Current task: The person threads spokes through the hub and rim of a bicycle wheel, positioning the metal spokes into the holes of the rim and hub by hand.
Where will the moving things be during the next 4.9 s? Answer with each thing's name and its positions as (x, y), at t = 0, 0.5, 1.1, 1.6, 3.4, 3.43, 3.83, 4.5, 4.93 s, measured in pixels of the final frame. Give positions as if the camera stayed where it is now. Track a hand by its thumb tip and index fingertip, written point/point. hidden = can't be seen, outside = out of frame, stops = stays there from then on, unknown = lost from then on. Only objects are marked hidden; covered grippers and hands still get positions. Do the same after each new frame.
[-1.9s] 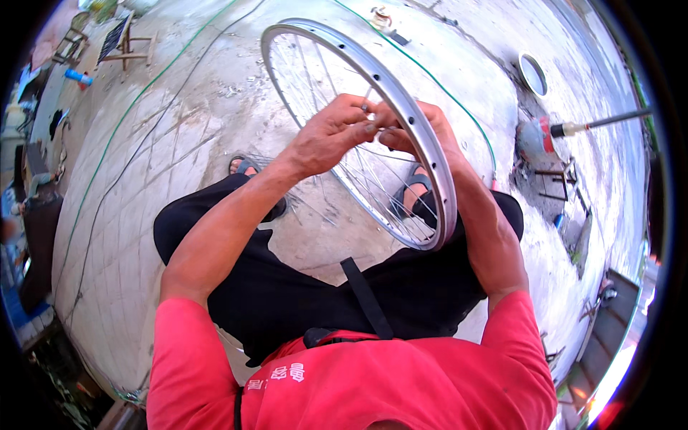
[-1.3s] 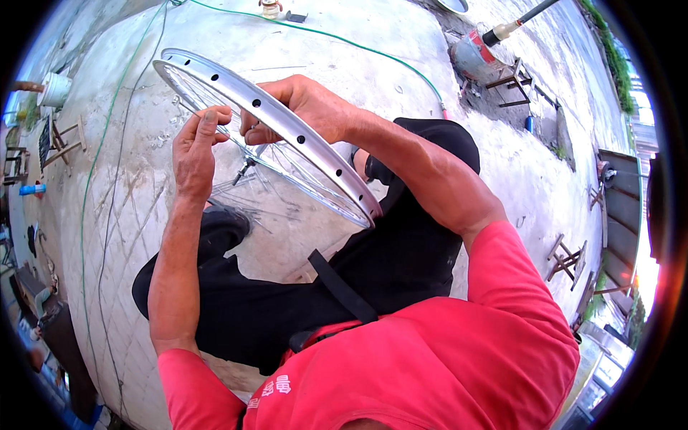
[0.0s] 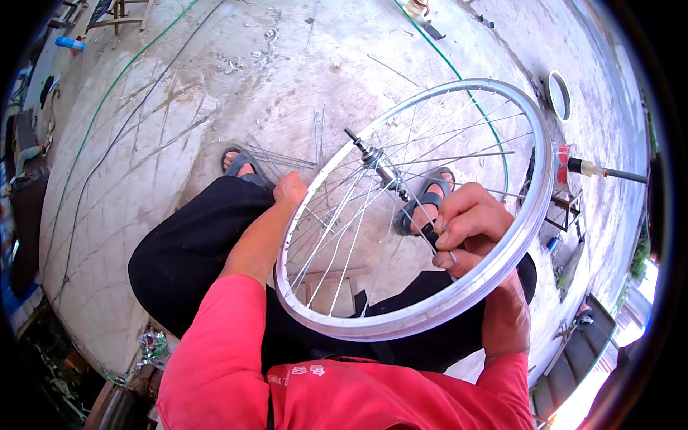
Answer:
silver bicycle wheel: (412, 204) (424, 191) (404, 246) (399, 255) (410, 230) (410, 230) (412, 229) (406, 239) (407, 234)
thin metal spoke: hidden (306, 211) (264, 86) (266, 114) (203, 162) (205, 161) (224, 226) (222, 232) (228, 228)
left hand: (303, 184)/(297, 183) (300, 187)/(298, 191) (291, 130)/(287, 130) (299, 161)/(293, 159) (335, 256)/(344, 250) (336, 258)/(344, 251) (110, 197)/(136, 168) (41, 178)/(50, 151) (46, 184)/(62, 161)
right hand: (430, 264)/(442, 243) (430, 268)/(431, 251) (385, 292)/(383, 279) (379, 306)/(377, 289) (366, 271)/(362, 251) (364, 271)/(360, 251) (370, 273)/(371, 259) (377, 268)/(372, 253) (377, 262)/(375, 247)

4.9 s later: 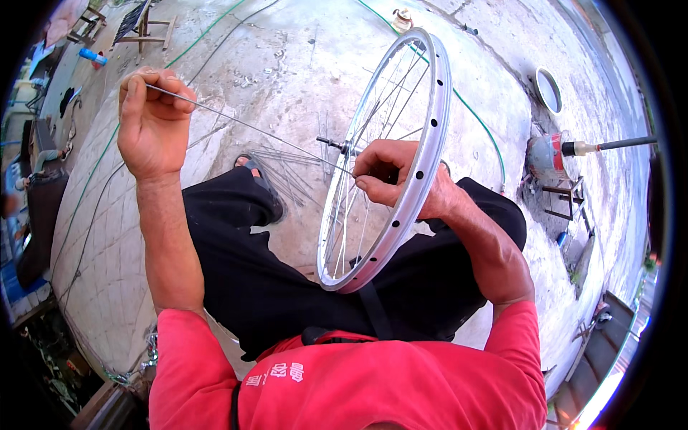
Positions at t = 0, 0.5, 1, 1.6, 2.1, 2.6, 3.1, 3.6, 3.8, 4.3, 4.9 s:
thin metal spoke: (252, 127) (259, 132) (261, 133) (250, 129) (240, 125) (238, 129) (240, 134) (249, 120) (254, 112) (245, 110) (266, 96)
left hand: (128, 89)/(150, 75) (170, 365)/(158, 206) (188, 323)/(206, 181) (201, 318)/(225, 194) (204, 305)/(237, 188) (205, 298)/(242, 190) (203, 285)/(250, 183) (43, 70)/(74, 15) (88, 60)/(125, 37) (122, 72)/(146, 70) (140, 53)/(158, 65)

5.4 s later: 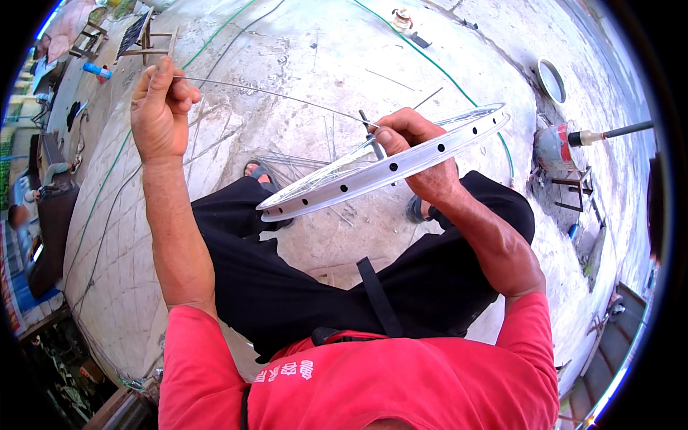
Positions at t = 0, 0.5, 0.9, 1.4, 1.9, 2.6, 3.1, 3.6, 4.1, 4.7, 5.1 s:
silver bicycle wheel: (384, 161) (381, 159) (382, 160) (383, 163) (379, 180) (404, 187) (397, 181) (385, 172) (371, 167) (371, 165) (363, 151)
thin metal spoke: (279, 96) (291, 91) (295, 93) (304, 92) (280, 165) (292, 202) (286, 149) (289, 130) (308, 63) (267, 74) (296, 68)
left hand: (162, 63)/(175, 73) (182, 60)/(192, 77) (185, 61)/(193, 81) (203, 62)/(209, 81) (277, 152)/(274, 160) (352, 167)/(357, 153) (308, 122)/(337, 105) (299, 100)/(324, 99) (347, 120)/(367, 116) (326, 111)/(343, 118) (327, 120)/(347, 126)
right hand: (377, 136)/(374, 132) (386, 125)/(385, 119) (383, 128)/(382, 124) (400, 120)/(387, 126) (389, 156)/(382, 162) (375, 177)/(369, 167) (368, 163)/(362, 150) (353, 165)/(345, 153) (324, 190)/(313, 186) (343, 158)/(331, 146) (369, 131)/(360, 127)

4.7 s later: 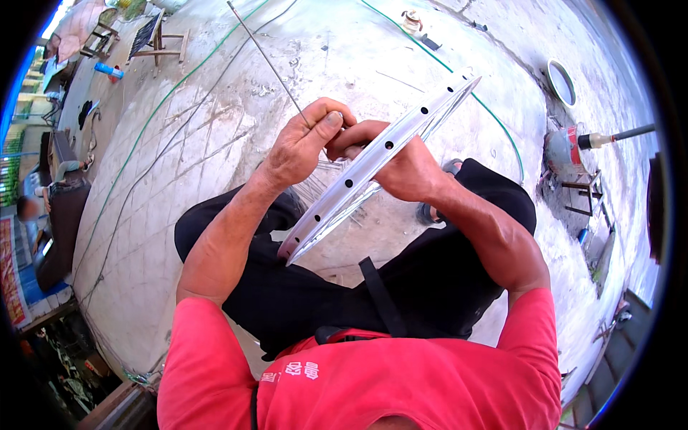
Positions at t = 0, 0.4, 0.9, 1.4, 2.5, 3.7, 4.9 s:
silver bicycle wheel: (378, 167) (371, 153) (366, 153) (375, 156) (374, 153) (373, 149) (439, 156)
thin metal spoke: (277, 77) (305, 72) (308, 63) (329, 60) (349, 62) (340, 64) (431, 70)
left hand: (335, 114)/(351, 120) (336, 122)/(355, 128) (333, 131)/(345, 118) (338, 107)/(352, 114) (346, 113)/(355, 121) (344, 111)/(351, 110) (441, 97)/(436, 100)
right hand: (351, 159)/(340, 148) (377, 133)/(368, 130) (375, 126)/(362, 121) (366, 145)/(349, 139) (371, 130)/(367, 119) (364, 108)/(364, 105) (448, 115)/(439, 109)

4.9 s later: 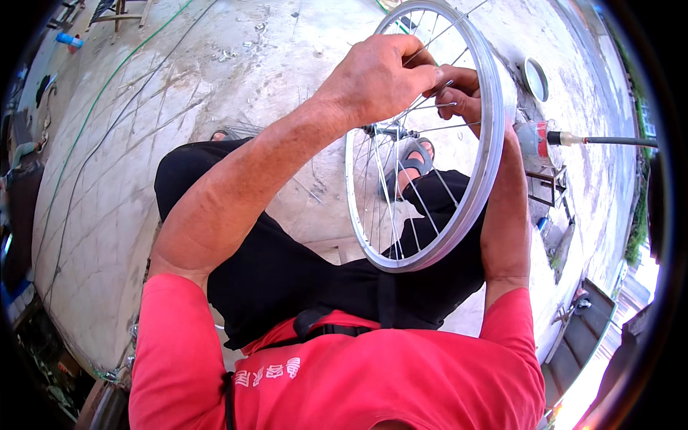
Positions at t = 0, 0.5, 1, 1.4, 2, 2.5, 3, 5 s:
silver bicycle wheel: (424, 134) (430, 137) (431, 138) (430, 140) (432, 144) (421, 142) (419, 145) (410, 143)
thin metal spoke: (430, 43) (427, 57) (443, 58) (430, 76) (427, 59) (411, 59) (412, 71) (408, 57)
left hand: (438, 73)/(428, 75) (419, 95)/(416, 86) (436, 109)/(423, 108) (427, 93)/(421, 93) (415, 108)/(406, 112) (415, 86)/(403, 95) (408, 85)/(398, 96) (405, 70)/(395, 91)
right hand: (440, 93)/(429, 85) (443, 101)/(435, 96) (441, 106)/(431, 91) (435, 112)/(429, 80) (428, 138)/(427, 107) (417, 149)/(417, 116) (423, 155)/(416, 131) (407, 144)/(407, 119)

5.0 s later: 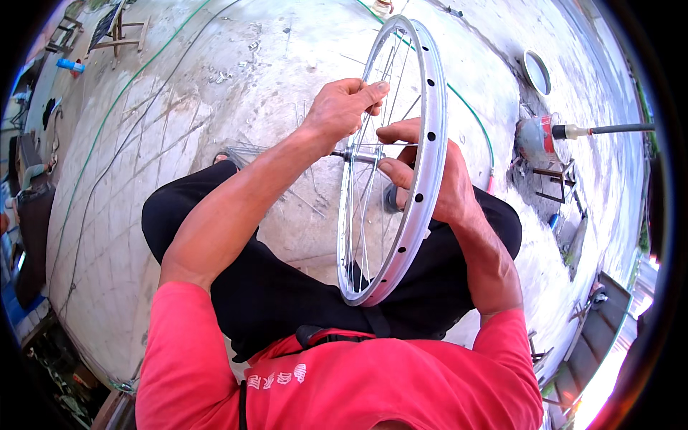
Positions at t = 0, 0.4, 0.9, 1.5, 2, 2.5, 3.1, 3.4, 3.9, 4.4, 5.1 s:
silver bicycle wheel: (391, 161) (390, 159) (392, 159) (391, 159) (387, 160) (404, 163) (417, 182) (417, 178) (418, 178) (420, 176) (424, 172)
thin metal spoke: (387, 70) (383, 76) (369, 82) (332, 54) (339, 73) (316, 94) (372, 205) (382, 202) (387, 206) hidden hidden
left hand: (385, 84)/(378, 106) (388, 91)/(377, 111) (377, 95)/(370, 112) (349, 96)/(341, 95) (363, 102)/(359, 99) (329, 127)/(329, 132) (357, 250)/(359, 226) (355, 254)/(361, 229) (355, 251)/(362, 233) (332, 205)/(340, 199) (330, 212)/(340, 199)
right hand: (387, 164)/(387, 137) (394, 147)/(384, 139) (385, 138)/(376, 136) (382, 141)/(372, 135) (397, 132)/(388, 134) (430, 123)/(417, 121) (497, 131)/(473, 130) (503, 131)/(480, 129) (510, 136)/(485, 129) stops

